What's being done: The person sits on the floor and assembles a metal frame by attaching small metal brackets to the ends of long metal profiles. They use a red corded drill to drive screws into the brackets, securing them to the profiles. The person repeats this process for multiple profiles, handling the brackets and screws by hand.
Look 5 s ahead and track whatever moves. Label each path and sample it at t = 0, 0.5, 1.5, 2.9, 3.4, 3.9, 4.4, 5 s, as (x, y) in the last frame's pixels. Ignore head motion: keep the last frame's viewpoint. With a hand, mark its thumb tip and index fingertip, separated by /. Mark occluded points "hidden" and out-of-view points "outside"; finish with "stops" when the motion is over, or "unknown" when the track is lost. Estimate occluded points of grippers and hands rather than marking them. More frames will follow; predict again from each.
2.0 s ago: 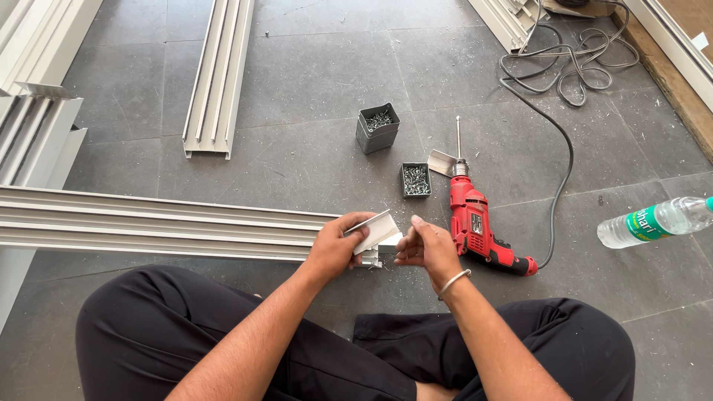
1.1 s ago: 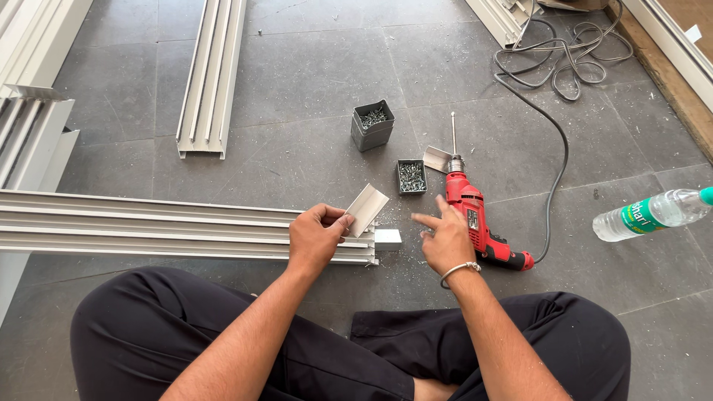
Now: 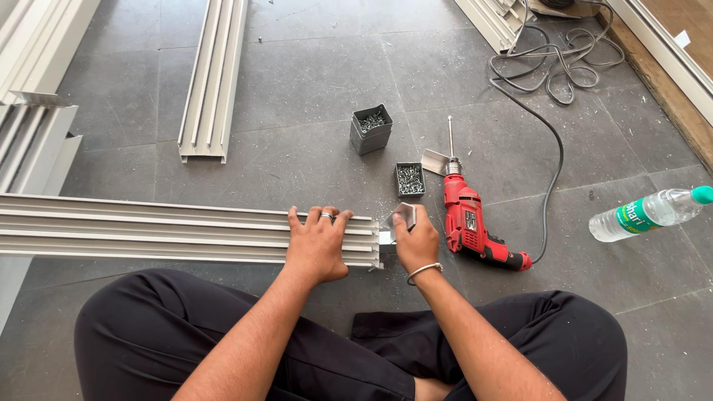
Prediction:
small metal angle bracket: (403, 216) (411, 239) (383, 245) (378, 247) (383, 250) (383, 255) (375, 246) (368, 240)
left hand: (334, 263)/(346, 211) (333, 258)/(347, 208) (329, 265)/(345, 213) (337, 273)/(349, 214) (387, 292)/(379, 220) (375, 290)/(383, 226) (367, 279)/(370, 257) (346, 274)/(354, 215)
right hand: (398, 215)/(406, 211) (405, 239)/(405, 227) (390, 239)/(385, 237) (397, 239)/(395, 233) (397, 257)/(403, 241) (397, 261)/(405, 244) (393, 265)/(401, 256) (367, 265)/(371, 274)

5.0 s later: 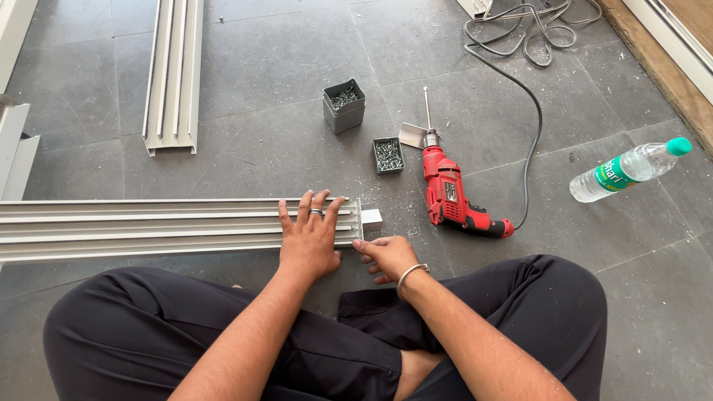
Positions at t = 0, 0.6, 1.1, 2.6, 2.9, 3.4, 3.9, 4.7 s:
small metal angle bracket: (356, 221) (359, 221) (362, 223) (380, 233) (378, 234) (377, 235) (375, 238) (375, 242)
small metal screw: hidden (375, 251) (386, 228) hidden hidden hidden hidden hidden
left hand: (337, 255)/(340, 197) (340, 253)/(332, 196) (356, 256)/(339, 192) (381, 257)/(362, 204) (381, 258)/(360, 203) (371, 266)/(362, 205) (381, 267)/(361, 205) (375, 264)/(361, 212)
right hand: (357, 245)/(362, 253) (376, 257)/(378, 260) (391, 231)/(385, 221) (393, 246)/(383, 231) (391, 246)/(382, 229) (386, 249)/(378, 235) stops

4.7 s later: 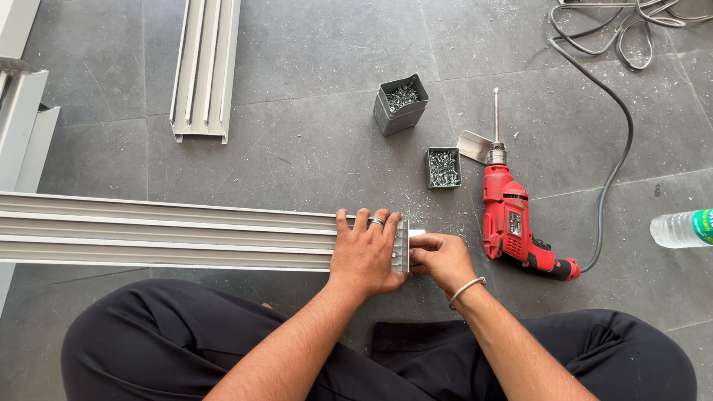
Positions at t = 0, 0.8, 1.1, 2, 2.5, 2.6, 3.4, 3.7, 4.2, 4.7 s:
small metal angle bracket: (402, 246) (398, 245) (394, 244) (391, 241) (388, 240) (387, 239) (382, 250) (384, 252) (383, 245) (378, 233)
red corded drill: (508, 217) (508, 217) (508, 217) (508, 217) (498, 220) (501, 231) (516, 271) (516, 271) (516, 271) (504, 248)
small metal screw: hidden hidden hidden hidden hidden hidden (459, 140) (460, 143) (458, 137) (448, 128)
left hand: (400, 271)/(391, 213) (386, 275)/(392, 212) (400, 275)/(393, 209) (397, 273)/(390, 211) (395, 270)/(387, 209) (395, 271)/(387, 210) (389, 281)/(382, 218) (391, 283)/(384, 220) (390, 273)/(383, 212) (387, 262)/(378, 202)
right hand: (411, 253)/(404, 243) (406, 251)/(399, 226) (413, 226)/(409, 213) (437, 163)/(441, 163) (473, 165)/(480, 163) (475, 175)/(481, 173) (459, 133)/(456, 128) (459, 138)/(454, 132) (495, 203)/(492, 179) (478, 264)/(510, 207)

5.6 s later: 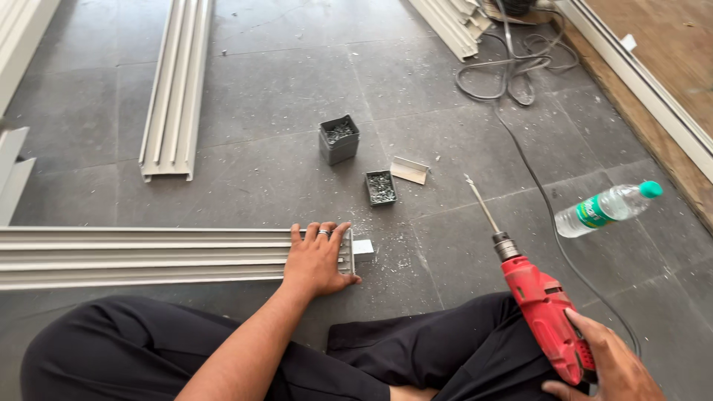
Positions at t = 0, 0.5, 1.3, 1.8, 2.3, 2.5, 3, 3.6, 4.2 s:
small metal angle bracket: (348, 253) (354, 252) (361, 252) (361, 253) (361, 254) (364, 255) (374, 262) stops
red corded drill: (546, 315) (603, 264) (469, 228) (444, 227) (373, 210) (386, 210) (418, 216) (405, 209) (398, 210)
small metal screw: (466, 176) (456, 158) hidden hidden hidden hidden hidden hidden hidden
left hand: (359, 282)/(344, 219) (369, 285)/(355, 218) (380, 286)/(366, 223) (385, 288)/(373, 226) (385, 289)/(372, 229) (389, 295)/(377, 230) (399, 304)/(390, 243) (403, 307)/(391, 245) (398, 304)/(387, 240)
right hand: (544, 378)/(571, 306) (618, 327)/(609, 278) (500, 248)/(500, 213) (478, 250)/(481, 207) (439, 251)/(417, 200) (468, 251)/(430, 205) (516, 257)/(438, 224) (511, 229)/(426, 224) (515, 231)/(430, 236)

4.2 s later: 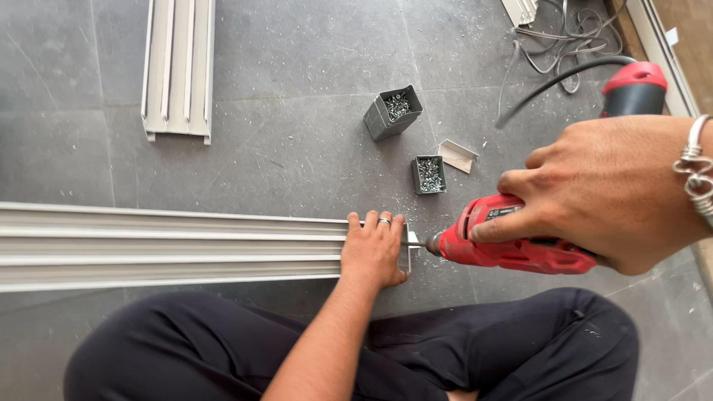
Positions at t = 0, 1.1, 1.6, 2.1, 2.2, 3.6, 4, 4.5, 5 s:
small metal angle bracket: (405, 250) (387, 246) (405, 252) stops
red corded drill: (514, 237) (509, 208) (477, 195) (470, 191) (468, 189) (445, 202) (436, 214) (433, 217) (432, 219)
small metal screw: hidden hidden hidden hidden hidden (287, 119) (259, 139) (267, 148) (269, 156)
left hand: (403, 281)/(396, 215) (363, 253)/(343, 195) (368, 183)/(366, 175) (364, 165)/(362, 166) (365, 160)/(362, 161) (286, 123)/(284, 114) (264, 144)/(263, 135) (265, 152)/(270, 146) (265, 156)/(269, 152)
right hand: (594, 254)/(483, 238) (528, 215)/(501, 193) (497, 205)/(467, 187) (488, 200)/(459, 184) (486, 198)/(458, 183) (470, 221)/(443, 187) (464, 234)/(432, 202) (461, 237)/(432, 209) (459, 240)/(431, 208)

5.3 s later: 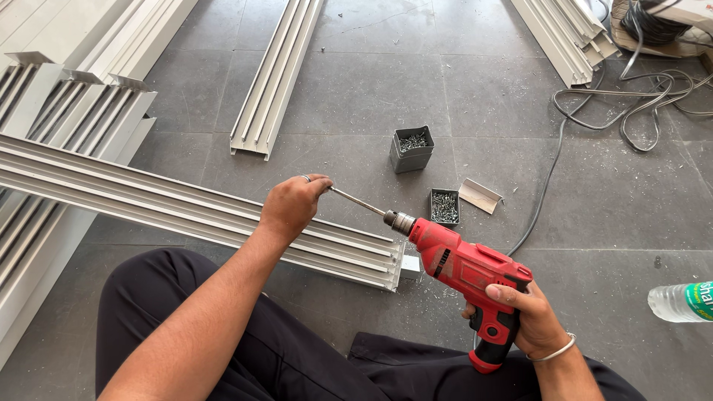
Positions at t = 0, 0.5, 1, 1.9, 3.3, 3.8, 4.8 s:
red corded drill: (468, 265) (493, 261) (631, 290) (597, 276) (582, 273) (562, 274) (513, 264)
small metal screw: (329, 186) (370, 163) (428, 209) (425, 275) hidden hidden hidden
left hand: (322, 186)/(328, 182) (364, 222)/(340, 184) (418, 303)/(406, 232) (433, 304)/(420, 240) (452, 331)/(435, 260) (454, 335)/(438, 263) (448, 327)/(432, 256)
right hand: (492, 290)/(472, 260) (513, 281)/(499, 244) (668, 326)/(654, 286) (609, 319)/(602, 251) (631, 273)/(540, 256) (601, 284)/(524, 280) (629, 249)/(500, 274)

